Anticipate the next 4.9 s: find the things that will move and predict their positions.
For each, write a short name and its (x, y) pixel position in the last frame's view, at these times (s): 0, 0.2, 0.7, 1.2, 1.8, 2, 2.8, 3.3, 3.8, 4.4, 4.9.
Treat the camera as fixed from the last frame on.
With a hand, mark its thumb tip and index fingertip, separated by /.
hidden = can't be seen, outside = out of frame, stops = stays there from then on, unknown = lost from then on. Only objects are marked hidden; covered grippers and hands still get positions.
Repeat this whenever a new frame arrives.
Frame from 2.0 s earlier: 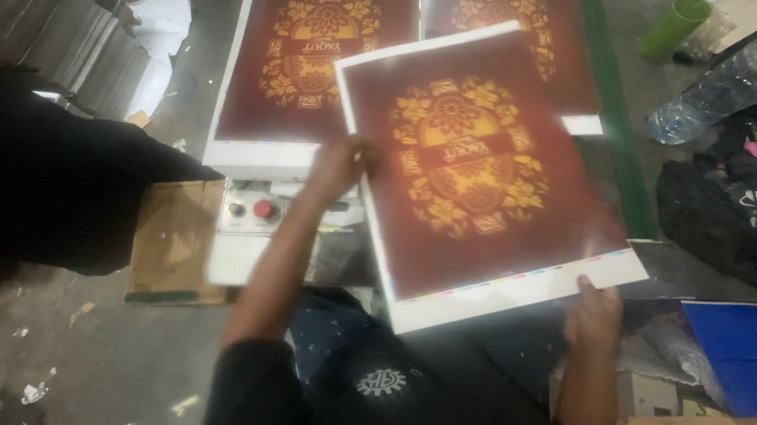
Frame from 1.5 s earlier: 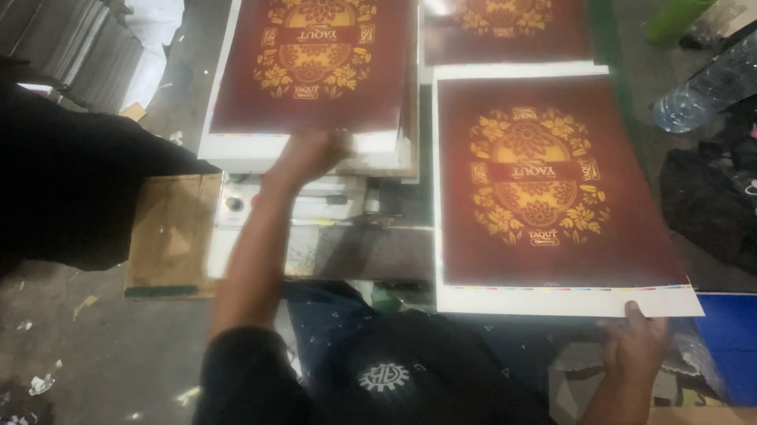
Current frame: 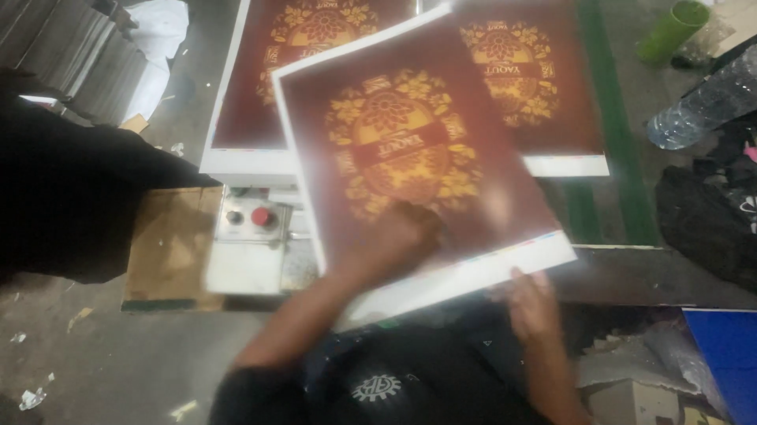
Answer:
red and gold printed sheet: (400, 153) (451, 156) (523, 185) (531, 181) (508, 31) (508, 31) (508, 31) (508, 31) (508, 31) hidden hidden
red and gold printed sheet: (310, 45) (310, 45) (319, 59) (333, 87) (345, 113) (381, 138) (492, 173) (530, 187) (521, 145) (508, 90) (508, 90)
red and gold printed sheet: hidden hidden hidden hidden (250, 86) (250, 86) (250, 86) (317, 60) (340, 81) (384, 153) (456, 164)
left hand: (434, 236)/(435, 232) (378, 183)/(377, 181) (360, 171)/(351, 164) (357, 172)/(358, 175) (398, 214)/(392, 222) (463, 264)/(452, 261) (370, 187)/(357, 148) (335, 148)/(336, 151) (364, 183)/(367, 184) (488, 281)/(482, 271) (374, 162)/(375, 157)
right hand: (512, 271)/(506, 264) (559, 273)/(559, 265) (630, 309)/(635, 294) (621, 303)/(626, 291) (567, 262)/(575, 249) (505, 274)/(498, 256) (611, 316)/(615, 299) (648, 319)/(653, 306) (615, 266)/(618, 257) (509, 267)/(492, 267) (593, 274)/(590, 270)

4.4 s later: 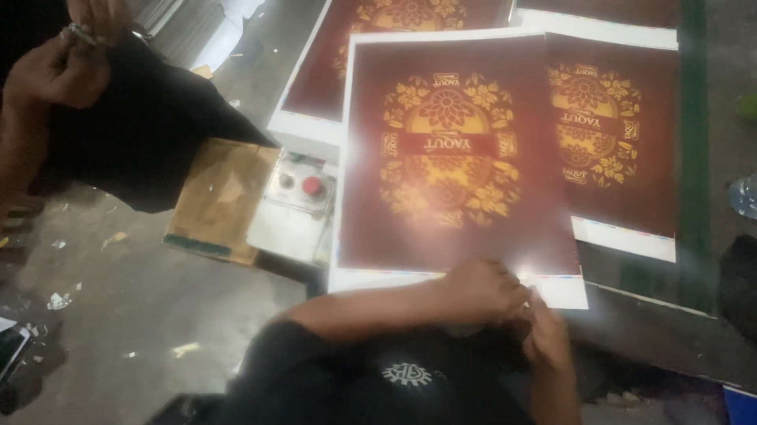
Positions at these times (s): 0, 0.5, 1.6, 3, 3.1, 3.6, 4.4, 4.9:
red and gold printed sheet: (450, 153) (518, 179) (587, 192) (622, 71) (622, 71) (622, 71) hidden hidden
red and gold printed sheet: (337, 53) (337, 53) (481, 71) (538, 192) (538, 192) (614, 227) (610, 152) (608, 100)
red and gold printed sheet: hidden hidden (390, 52) (390, 52) (390, 52) (407, 49) (406, 55) (406, 41)
left hand: (516, 304)/(511, 292) (424, 161)/(425, 157) (419, 173)/(416, 176) (410, 179)/(401, 139) (400, 181)/(393, 134) (400, 148)/(391, 141) (376, 174)/(384, 157) (380, 145)/(388, 139)
right hand: (536, 296)/(518, 291) (624, 323)/(621, 318) (652, 330)/(657, 327) (607, 333)/(610, 318) (627, 347)/(634, 332) (687, 386)/(706, 367) (627, 306)/(627, 303) (639, 223)/(640, 221)

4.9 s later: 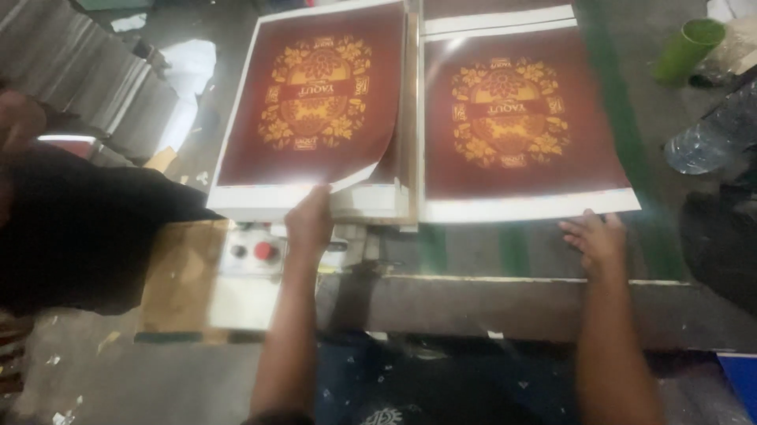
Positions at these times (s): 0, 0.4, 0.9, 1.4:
red and gold printed sheet: (509, 116) (515, 83) (498, 34) (498, 34)
red and gold printed sheet: (317, 94) (320, 99) (339, 132) (458, 148)
left hand: (322, 192)/(328, 184) (328, 196)/(332, 189) (369, 233)/(371, 224) (417, 234)/(415, 216)
right hand: (589, 208)/(591, 206) (559, 176)/(578, 155) (471, 203)/(476, 186) (540, 261)/(537, 260)

